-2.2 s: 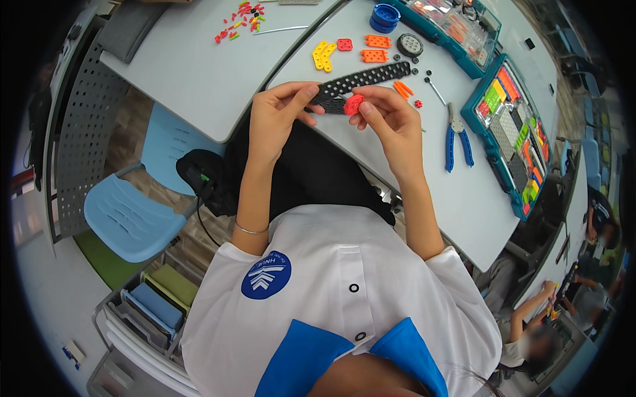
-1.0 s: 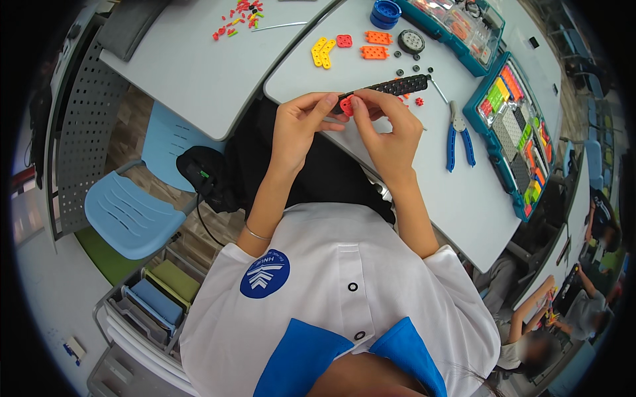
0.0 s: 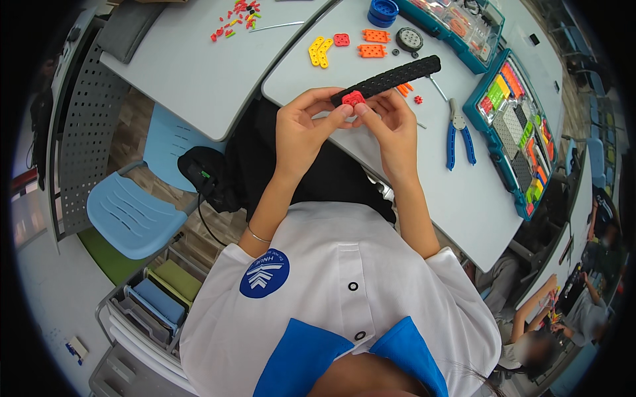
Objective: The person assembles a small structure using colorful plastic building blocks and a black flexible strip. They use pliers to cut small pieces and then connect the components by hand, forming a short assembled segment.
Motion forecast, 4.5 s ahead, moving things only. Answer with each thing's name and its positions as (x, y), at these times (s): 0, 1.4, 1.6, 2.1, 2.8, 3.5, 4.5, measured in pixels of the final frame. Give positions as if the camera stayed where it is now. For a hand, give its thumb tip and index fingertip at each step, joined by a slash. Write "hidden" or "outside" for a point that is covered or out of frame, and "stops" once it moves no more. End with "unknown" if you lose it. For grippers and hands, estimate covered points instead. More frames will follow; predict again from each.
black perforated strip: (386, 79) (382, 88) (360, 89) (334, 72) (329, 75) (341, 94) (264, 106)
red square plate: (353, 100) (342, 98) (320, 88) (293, 78) (298, 85) (309, 96) (249, 81)
left hand: (348, 109)/(345, 89) (334, 101)/(339, 92) (308, 89)/(319, 83) (273, 80)/(288, 75) (285, 86)/(285, 78) (296, 96)/(297, 85) (248, 75)/(259, 62)
right hand: (357, 107)/(360, 92) (383, 95)/(371, 99) (396, 92)/(389, 85) (401, 91)/(398, 84) (381, 119)/(387, 101) (383, 114)/(385, 106) (387, 113)/(386, 104)

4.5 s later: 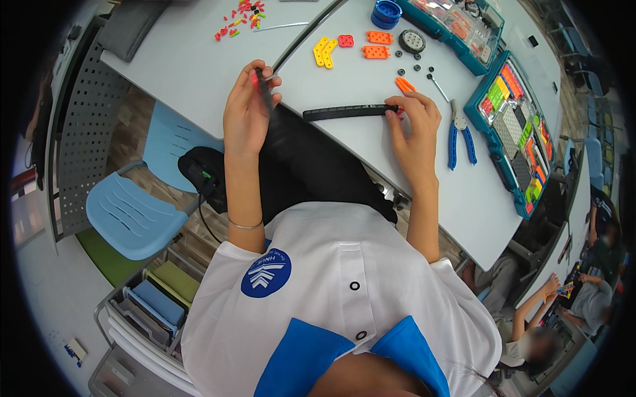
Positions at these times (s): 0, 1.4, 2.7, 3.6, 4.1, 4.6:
black perforated strip: (269, 105) (362, 149) (329, 99) (324, 101) (353, 95) (390, 111)
dark gray perforated strip: (350, 111) hidden (362, 95) stops
red square plate: (254, 79) (350, 108) hidden hidden (321, 83) (361, 108)
left hand: (254, 74)/(265, 62) (342, 104)/(358, 84) (308, 83)/(315, 76) (320, 89)/(308, 83) (309, 84)/(311, 68) (318, 62)/(309, 42)
right hand: (390, 114)/(390, 105) (359, 114)/(360, 105) (350, 148)/(339, 123) (335, 153)/(341, 123) (397, 112)/(387, 102) (432, 113)/(422, 109)

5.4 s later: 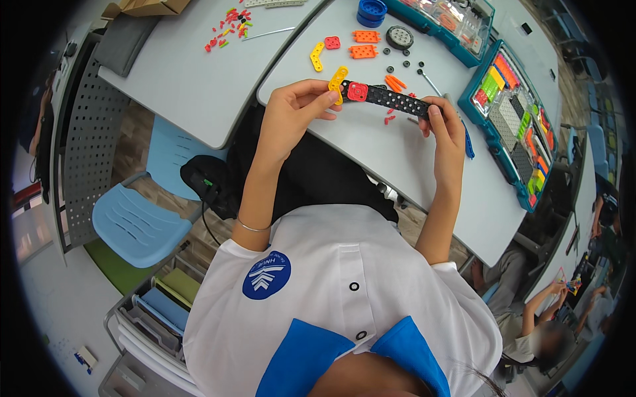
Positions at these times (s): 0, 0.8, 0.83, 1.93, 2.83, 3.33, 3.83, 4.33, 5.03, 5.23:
black perforated strip: (386, 98) (385, 111) (385, 111) (349, 81) stops
red square plate: (357, 92) (352, 108) (352, 108) (315, 70) stops
yellow angled plate: (335, 84) (340, 96) (340, 96) (301, 76) (358, 102) (368, 107) (367, 111) (374, 122) (366, 117) (367, 117)
small red pin: hidden hidden hidden hidden (365, 110) (370, 115) (375, 122) (381, 128) (381, 124) (372, 127)
left hand: (335, 94)/(338, 86) (337, 104)/(340, 94) (337, 104)/(340, 94) (301, 87)/(305, 80) (350, 110)/(364, 99) (360, 117)/(368, 96) (358, 119)/(369, 100) (368, 129)/(382, 104) (358, 124)/(376, 101) (359, 124)/(379, 103)
right hand: (431, 106)/(419, 101) (429, 110)/(415, 107) (428, 110)/(415, 107) (391, 98)/(393, 88) (373, 115)/(376, 108) (375, 116)/(375, 112) (375, 121)/(379, 116) (383, 131)/(388, 125) (388, 126)/(391, 111) (376, 131)/(382, 115)

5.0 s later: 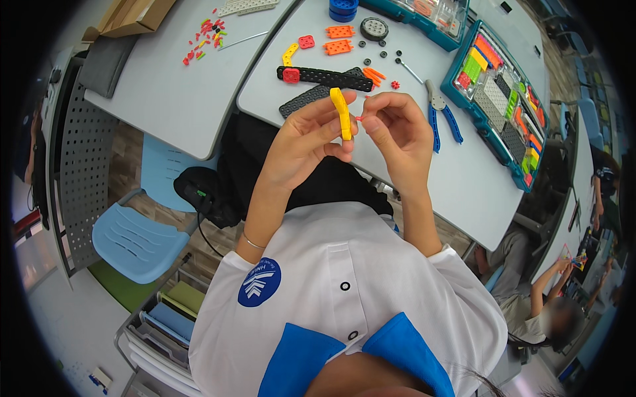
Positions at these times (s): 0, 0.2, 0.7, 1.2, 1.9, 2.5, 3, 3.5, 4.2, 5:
yellow angled plate: (343, 112) (343, 113) (341, 108) (344, 111) (347, 101) (289, 77) (279, 62) (276, 67) (318, 83) (327, 98)
left hand: (336, 120)/(353, 95) (337, 120)/(357, 97) (334, 115)/(350, 100) (339, 121)/(350, 105) (342, 114)/(342, 97) (288, 93)/(288, 79) (273, 69)/(275, 62) (269, 77)/(276, 68) (313, 98)/(328, 79) (319, 110)/(340, 98)
right hand: (366, 119)/(368, 104) (355, 125)/(359, 108) (352, 123)/(355, 107) (353, 123)/(357, 107) (358, 118)/(362, 103) (355, 105)/(359, 88) (347, 86)/(351, 77) (376, 79)/(378, 67) (371, 94)/(374, 85) (345, 119)/(344, 109)

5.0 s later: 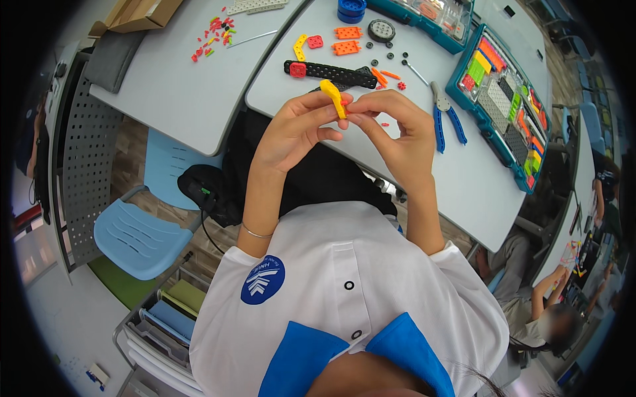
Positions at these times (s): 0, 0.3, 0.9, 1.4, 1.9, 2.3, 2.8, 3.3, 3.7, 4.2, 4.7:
black perforated strip: (331, 72) (331, 72) (331, 72) (331, 72) (331, 72) (331, 72) (330, 73) (331, 76) (332, 78) (337, 82) (344, 83)
red square plate: (297, 69) (297, 69) (297, 69) (297, 69) (297, 69) (297, 69) (297, 68) (293, 72) (294, 74) (297, 82) (304, 87)
yellow angled plate: (336, 96) (336, 98) (335, 100) (335, 100) (338, 99) (335, 93) (278, 67) (272, 64) (279, 65) (283, 70) (289, 74)
left hand: (328, 108)/(348, 97) (329, 109)/(347, 98) (332, 110)/(345, 103) (335, 112)/(341, 105) (337, 110)/(345, 104) (337, 105)/(344, 96) (279, 77)/(274, 69) (278, 73)/(272, 66) (281, 75)/(276, 67) (285, 83)/(286, 71) (292, 86)/(293, 79)
right hand: (353, 117)/(354, 107) (353, 118)/(351, 108) (351, 119)/(349, 109) (346, 118)/(347, 110) (350, 119)/(351, 110) (347, 121)/(352, 106) (358, 88)/(368, 75) (361, 85)/(366, 78) (362, 87)/(366, 80) (373, 87)/(371, 81) (383, 79)/(378, 79)

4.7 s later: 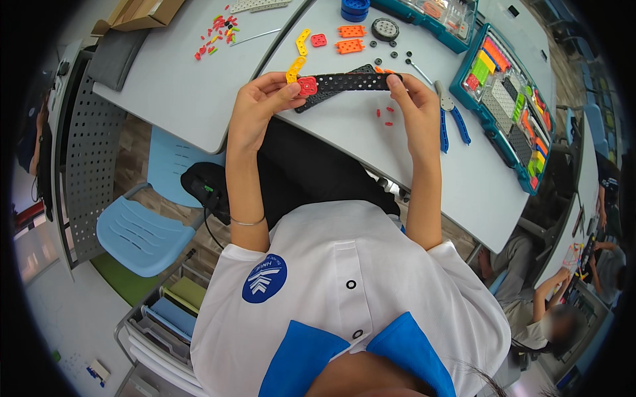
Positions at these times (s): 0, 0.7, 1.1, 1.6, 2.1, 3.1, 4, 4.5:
black perforated strip: (348, 81) (322, 66) (302, 71) (302, 72) (316, 78) (324, 97) (348, 92) (347, 96)
red square plate: (307, 85) (285, 79) (271, 84) (272, 86) (276, 94) (295, 103) (316, 98) (317, 99)
yellow angled plate: (292, 72) (267, 71) (257, 78) (258, 81) (259, 87) (281, 92) (302, 84) (305, 86)
orange perforated block: (350, 46) (350, 46) (350, 46) (350, 46) (350, 46) (355, 44) (333, 92) (382, 79)
left hand: (295, 85)/(297, 77) (273, 80)/(276, 74) (268, 85)/(261, 78) (265, 90)/(260, 81) (266, 96)/(267, 87) (281, 103)/(288, 90) (300, 95)/(310, 87) (300, 94)/(307, 84)
right hand: (387, 77)/(382, 78) (399, 98)/(405, 90) (394, 119)/(398, 110) (376, 110)/(377, 100) (348, 103)/(346, 79) (350, 47)/(350, 31) (340, 101)/(329, 77) (381, 70)/(376, 61)

